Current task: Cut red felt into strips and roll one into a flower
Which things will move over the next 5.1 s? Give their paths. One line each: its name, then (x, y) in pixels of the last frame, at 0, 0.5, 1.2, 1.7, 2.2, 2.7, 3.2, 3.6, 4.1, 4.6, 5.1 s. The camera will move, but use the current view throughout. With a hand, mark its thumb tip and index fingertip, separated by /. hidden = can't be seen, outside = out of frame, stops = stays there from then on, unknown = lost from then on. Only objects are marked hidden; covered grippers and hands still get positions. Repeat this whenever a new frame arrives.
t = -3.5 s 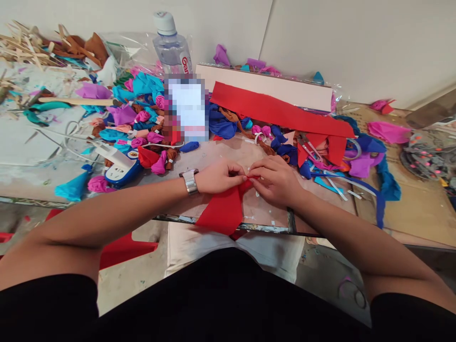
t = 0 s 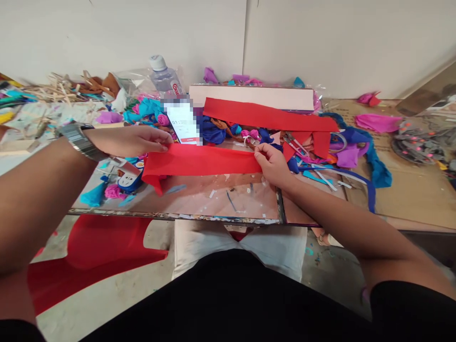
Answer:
red felt strip: (199, 161) (185, 148) (195, 156) (185, 155) (183, 155) (180, 156) (173, 157) (200, 179) (182, 154) (183, 153) (201, 179)
right hand: (254, 154)/(257, 158) (256, 153)/(257, 157) (253, 158)/(255, 159) (252, 161)/(252, 162) (250, 163)/(249, 163) (249, 164)/(249, 164) (248, 162)/(245, 161) stops

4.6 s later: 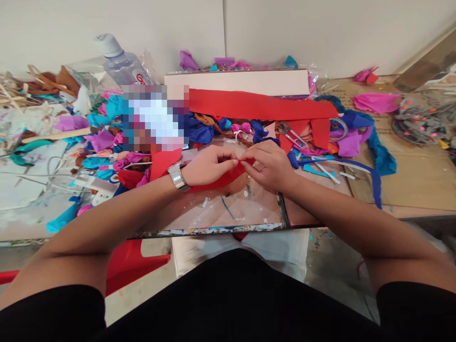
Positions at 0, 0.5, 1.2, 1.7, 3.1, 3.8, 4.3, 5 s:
red felt strip: (164, 161) (190, 189) (191, 188) (169, 158) (172, 162) (175, 158) (177, 156) (191, 190)
left hand: (237, 162)/(236, 170) (230, 165)/(231, 173) (241, 161)/(232, 171) (240, 162)/(238, 168) (240, 162)/(237, 164) (238, 165)/(237, 170) (233, 167)/(232, 172) (231, 171)/(228, 176)

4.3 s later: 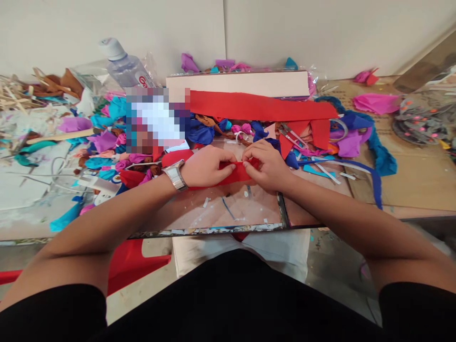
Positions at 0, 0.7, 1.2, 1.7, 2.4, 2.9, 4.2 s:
red felt strip: (178, 157) (191, 190) (191, 190) (191, 187) (189, 187) (202, 175) (213, 170)
left hand: (233, 167)/(232, 172) (231, 171)/(228, 176) (231, 171)/(226, 177) (230, 171)/(231, 178) (235, 166)/(229, 172) (231, 147)/(229, 153) (231, 146)/(230, 148)
right hand: (245, 164)/(246, 166) (244, 166)/(239, 164) (242, 168)/(239, 168) (240, 171)/(235, 169) (242, 166)/(238, 161) (244, 161)/(252, 150) (262, 154)/(261, 145)

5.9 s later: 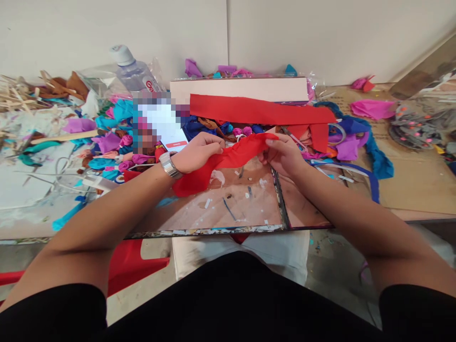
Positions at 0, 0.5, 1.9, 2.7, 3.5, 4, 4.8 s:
red felt strip: (208, 171) (208, 171) (214, 177) (216, 181) (208, 192) stops
left hand: (224, 151)/(210, 155) (224, 152)/(211, 156) (232, 154)/(225, 161) (234, 158)/(225, 166) (243, 172)/(239, 174) (238, 170)/(237, 174) (239, 173)/(236, 178)
right hand: (264, 140)/(260, 142) (261, 139)/(259, 141) (270, 160)/(252, 162) (263, 190)/(256, 194) (245, 170)/(245, 169) stops

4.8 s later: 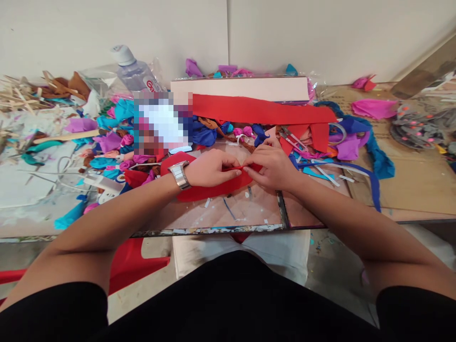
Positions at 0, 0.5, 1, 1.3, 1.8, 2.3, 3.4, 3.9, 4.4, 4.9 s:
red felt strip: (207, 192) (207, 189) (207, 191) (207, 188) (208, 185) (192, 179) (167, 172) (158, 176) (195, 195) (191, 195)
left hand: (239, 173)/(236, 178) (240, 173)/(237, 176) (239, 173)/(236, 176) (234, 170)/(224, 175) (220, 171)/(210, 176) (163, 179)/(163, 180) (241, 171)/(239, 171) (234, 175)/(231, 179) (235, 178)/(228, 183) (232, 178)/(229, 182)
right hand: (245, 167)/(245, 169) (245, 167)/(243, 169) (246, 167)/(243, 168) (249, 165)/(249, 166) (253, 163)/(255, 167) (258, 157)/(260, 160) (245, 169)/(246, 171) (243, 176)/(242, 175) (241, 177)/(242, 178) (238, 173)/(237, 174)

